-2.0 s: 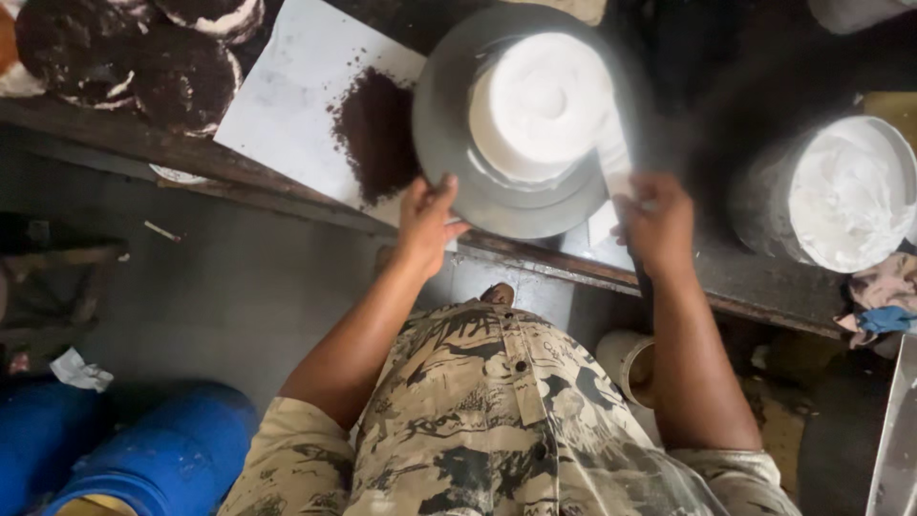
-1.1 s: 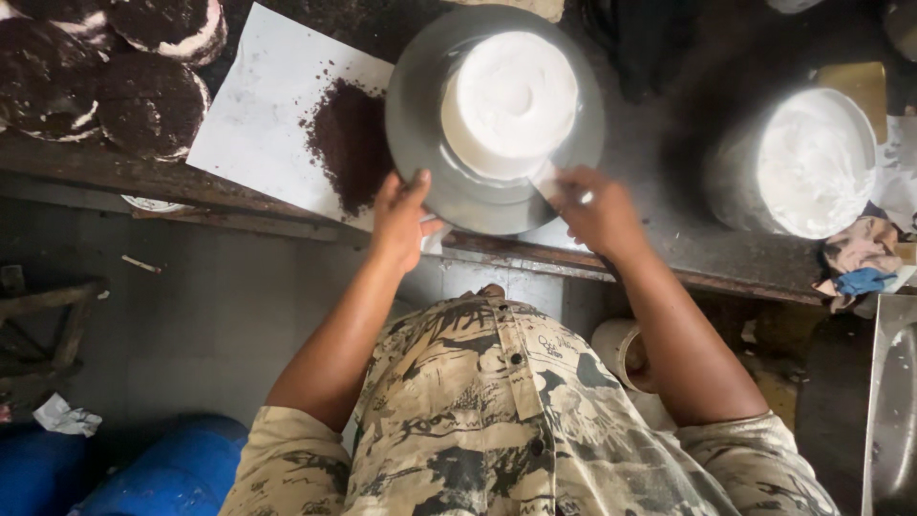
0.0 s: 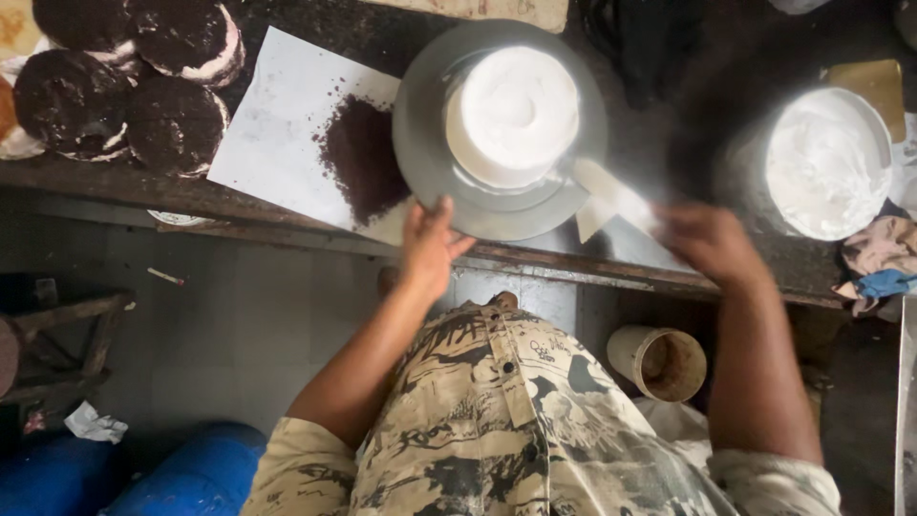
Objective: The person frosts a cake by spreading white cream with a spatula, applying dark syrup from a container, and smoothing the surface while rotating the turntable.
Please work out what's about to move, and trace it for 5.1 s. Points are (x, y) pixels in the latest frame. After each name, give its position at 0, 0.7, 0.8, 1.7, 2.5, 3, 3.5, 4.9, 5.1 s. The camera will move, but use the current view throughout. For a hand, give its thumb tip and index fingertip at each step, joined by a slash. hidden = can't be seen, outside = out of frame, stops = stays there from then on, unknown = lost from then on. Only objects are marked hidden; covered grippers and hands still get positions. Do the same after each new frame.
round grey cake turntable: (500, 133) (510, 135) (515, 136) (521, 138) (520, 148) (522, 155) (522, 153) (399, 137) (376, 128)
white frosted cake: (513, 115) (531, 121) (534, 123) (523, 121) (515, 138) (515, 143) (514, 146) (392, 120) (366, 111)
long metal spatula with black handle: (633, 208) (705, 128) (647, 84) (239, 143) (294, 130) (318, 127) (345, 132) (750, 280) (806, 221)
left hand: (445, 199)/(430, 190) (484, 232)/(482, 226) (501, 241)/(500, 241) (461, 186)/(490, 191) (398, 189)/(460, 187) (402, 186)/(455, 195) (406, 187)/(464, 195) (296, 151)/(302, 147) (289, 174)/(302, 167)
right hand: (657, 230)/(657, 212) (765, 180)/(741, 146) (761, 144)/(728, 119) (549, 160)/(520, 153) (551, 178)/(516, 170) (565, 174)/(527, 169) (582, 179)/(549, 172) (741, 335)/(757, 312) (815, 286)/(816, 267)

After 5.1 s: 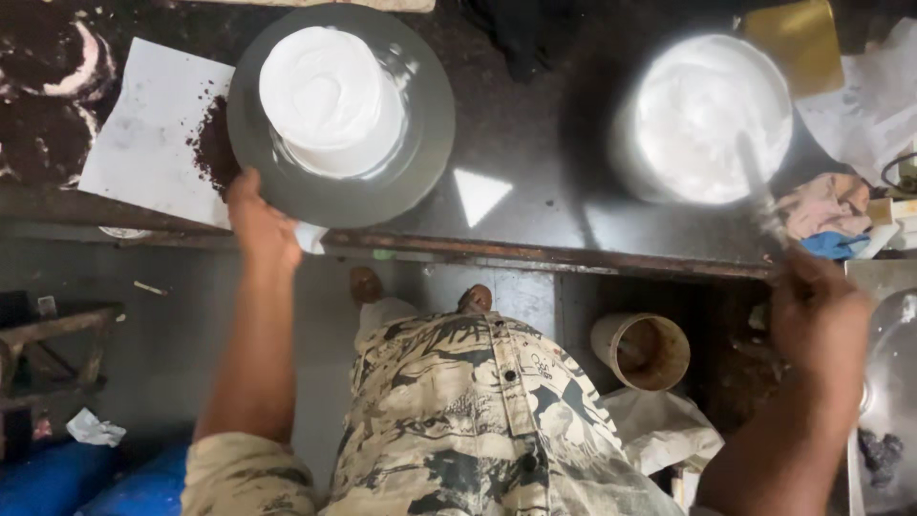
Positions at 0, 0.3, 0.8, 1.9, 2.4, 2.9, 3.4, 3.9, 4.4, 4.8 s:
round grey cake turntable: (341, 118) (346, 114) (340, 111) (413, 111) (407, 106) (410, 119) (412, 116) (412, 112) (418, 118) (416, 120)
white frosted cake: (330, 100) (336, 92) (332, 90) (417, 92) (411, 90) (411, 100) (412, 97) (411, 93) (417, 100) (420, 101)
long metal spatula with black handle: (767, 212) (777, 113) (781, 145) stops
white triangular icing comb: (479, 193) (479, 193) (479, 193) (541, 203) (482, 95) (466, 163) (465, 159) (462, 145) (467, 153) (466, 156)
left hand: (249, 167)/(264, 160) (281, 186)/(272, 181) (264, 168)/(272, 165) (314, 25)/(326, 35) (415, 264)/(416, 256) (293, 155)/(303, 153) (365, 203)/(373, 200) (422, 261)/(428, 255) (334, 202)/(347, 200) (345, 201)/(356, 203)
right hand: (779, 274)/(781, 255) (779, 158)/(793, 124) (628, 157)/(638, 140) (566, 220)/(599, 187) (517, 136)/(517, 123) (458, 194)/(460, 173) (453, 194)/(460, 169) (455, 191)/(460, 168) (467, 199)/(469, 175) (465, 203)/(467, 179)

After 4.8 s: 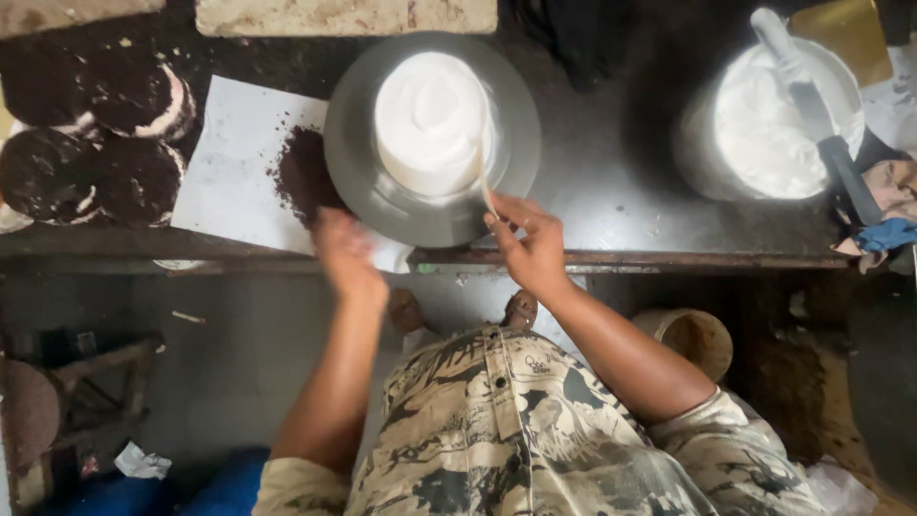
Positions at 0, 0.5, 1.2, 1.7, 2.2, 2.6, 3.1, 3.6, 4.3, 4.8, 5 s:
white triangular icing comb: (484, 178) (483, 174) (484, 176) (484, 179) (491, 173) (487, 176) (483, 173) (489, 178) (489, 181) (481, 236) (512, 268)
left hand: (374, 228)/(385, 229) (437, 263)/(443, 256) (428, 254)/(441, 247) (435, 254)/(443, 245) (378, 228)/(385, 217) (385, 235)/(393, 223) (457, 275)/(457, 264) (391, 238)/(396, 232) (393, 225)/(399, 231) (439, 289)/(451, 258) (437, 288)/(452, 258)
right hand: (489, 215)/(488, 191) (488, 219)/(486, 194) (491, 215)/(489, 193) (490, 218)/(489, 196) (497, 216)/(494, 197) (492, 217)/(489, 196) (486, 215)/(483, 193) (491, 220)/(490, 200) (492, 222)/(491, 202) (518, 247)/(511, 231) (556, 274)/(549, 264)

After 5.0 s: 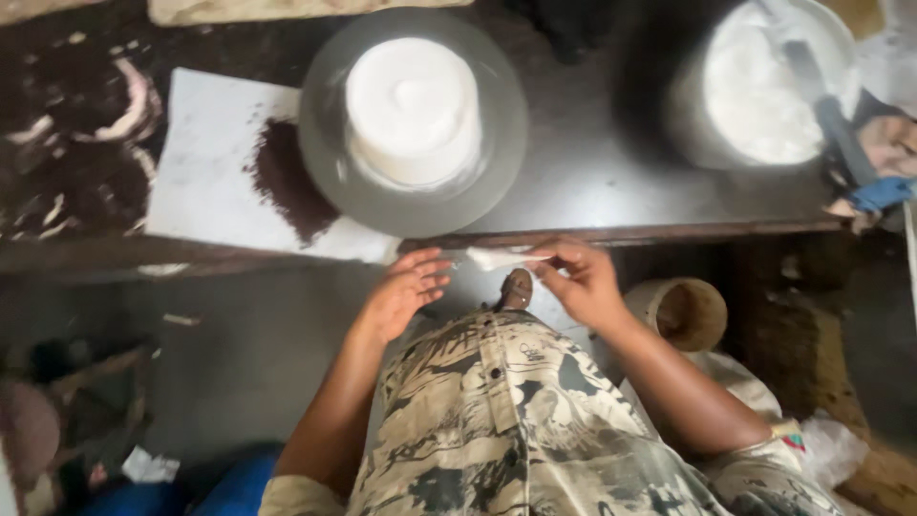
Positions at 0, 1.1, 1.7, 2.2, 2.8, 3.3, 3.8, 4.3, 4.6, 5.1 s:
round grey cake turntable: (414, 123) (341, 167) stops
white frosted cake: (413, 110) (325, 154) stops
long metal spatula with black handle: (814, 83) (820, 88) (820, 112) (878, 210) (840, 243) (611, 164) (800, 250) (641, 191) (628, 198) (592, 195)
white triangular icing comb: (496, 258) (526, 189) stops
left hand: (424, 284)/(437, 253) (419, 236)/(432, 225) (480, 264)/(493, 250) (616, 312)/(616, 273) (613, 300)/(599, 278) (519, 269)/(514, 250) (549, 290)/(548, 272) (538, 252)/(510, 257) (552, 245)/(526, 252) (553, 260)/(549, 290)
right hand: (541, 261)/(533, 251) (821, 174)/(865, 143) (750, 220)/(771, 159) (732, 296)/(733, 254) (740, 218)/(746, 232) (681, 185)/(678, 142) (856, 170)/(861, 147) (609, 224)/(610, 181) (624, 214)/(616, 152) (586, 224)/(580, 211)

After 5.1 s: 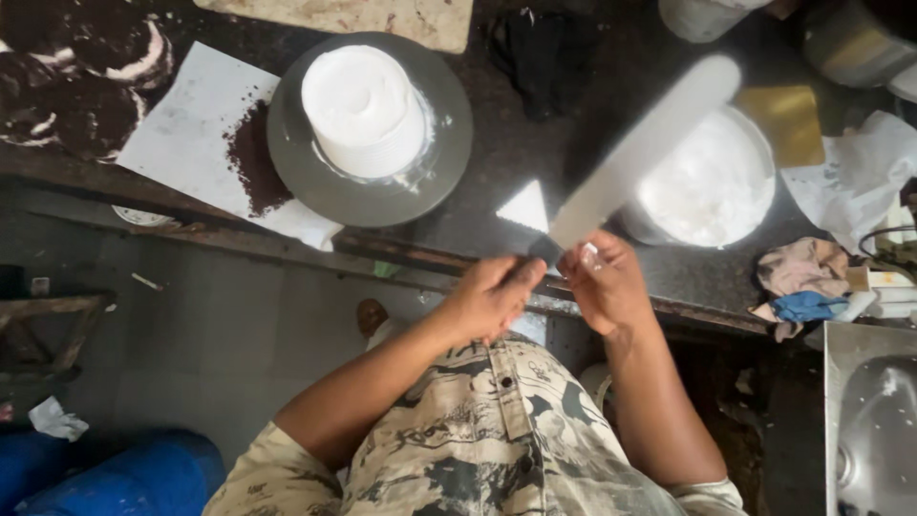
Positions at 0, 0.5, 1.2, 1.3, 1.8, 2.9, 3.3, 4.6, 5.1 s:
round grey cake turntable: (370, 130) (370, 130) (447, 131) (450, 128) (464, 129) (401, 125) (436, 122) (428, 115) (428, 115)
white frosted cake: (362, 110) (362, 110) (455, 116) (460, 113) (475, 115) (401, 107) (440, 103) (432, 96) (432, 96)
long metal spatula with black handle: (609, 186) (565, 194) (551, 167) (557, 166) (529, 158) (604, 167) (556, 149) (617, 287) (580, 144)
left hand: (540, 268)/(528, 298) (501, 283)/(480, 290) (387, 225)/(407, 222) (387, 232)/(410, 228) (417, 255)/(438, 256) (527, 277)/(525, 266) (362, 218)/(376, 215) (514, 302)/(500, 300) (517, 266)/(517, 262)
right hand: (574, 248)/(572, 235) (748, 230)/(751, 205) (551, 232)/(571, 184) (557, 237)/(575, 196) (543, 228)/(550, 204) (539, 227)/(582, 180) (565, 211)/(570, 195) (705, 196)/(698, 178) (542, 201)/(561, 177)

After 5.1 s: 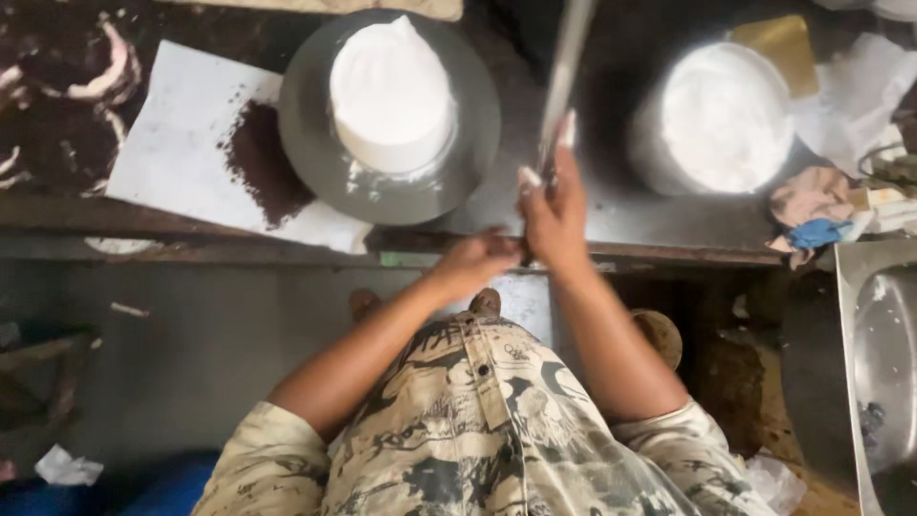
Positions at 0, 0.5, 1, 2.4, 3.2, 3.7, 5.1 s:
round grey cake turntable: (390, 118) (395, 120) (408, 122) (391, 122) (365, 136) (365, 136) (394, 131)
white frosted cake: (391, 96) (401, 106) (413, 102) (399, 102) (370, 116) (370, 116) (398, 115)
long metal spatula with black handle: (556, 122) (512, 133) (445, 151) (511, 123) (505, 142) (526, 150) (469, 138)
left hand: (509, 256)/(508, 251) (340, 200)/(337, 186) (365, 210)/(341, 200) (362, 210)/(362, 205) (499, 253)/(510, 254) (471, 249)/(459, 253) (383, 208)/(377, 205)
right hand: (524, 188)/(541, 160) (531, 185)/(534, 169) (475, 204)/(468, 187) (533, 172)/(536, 155) (525, 185)/(518, 178) (653, 181)/(651, 169) (490, 188)/(500, 173)

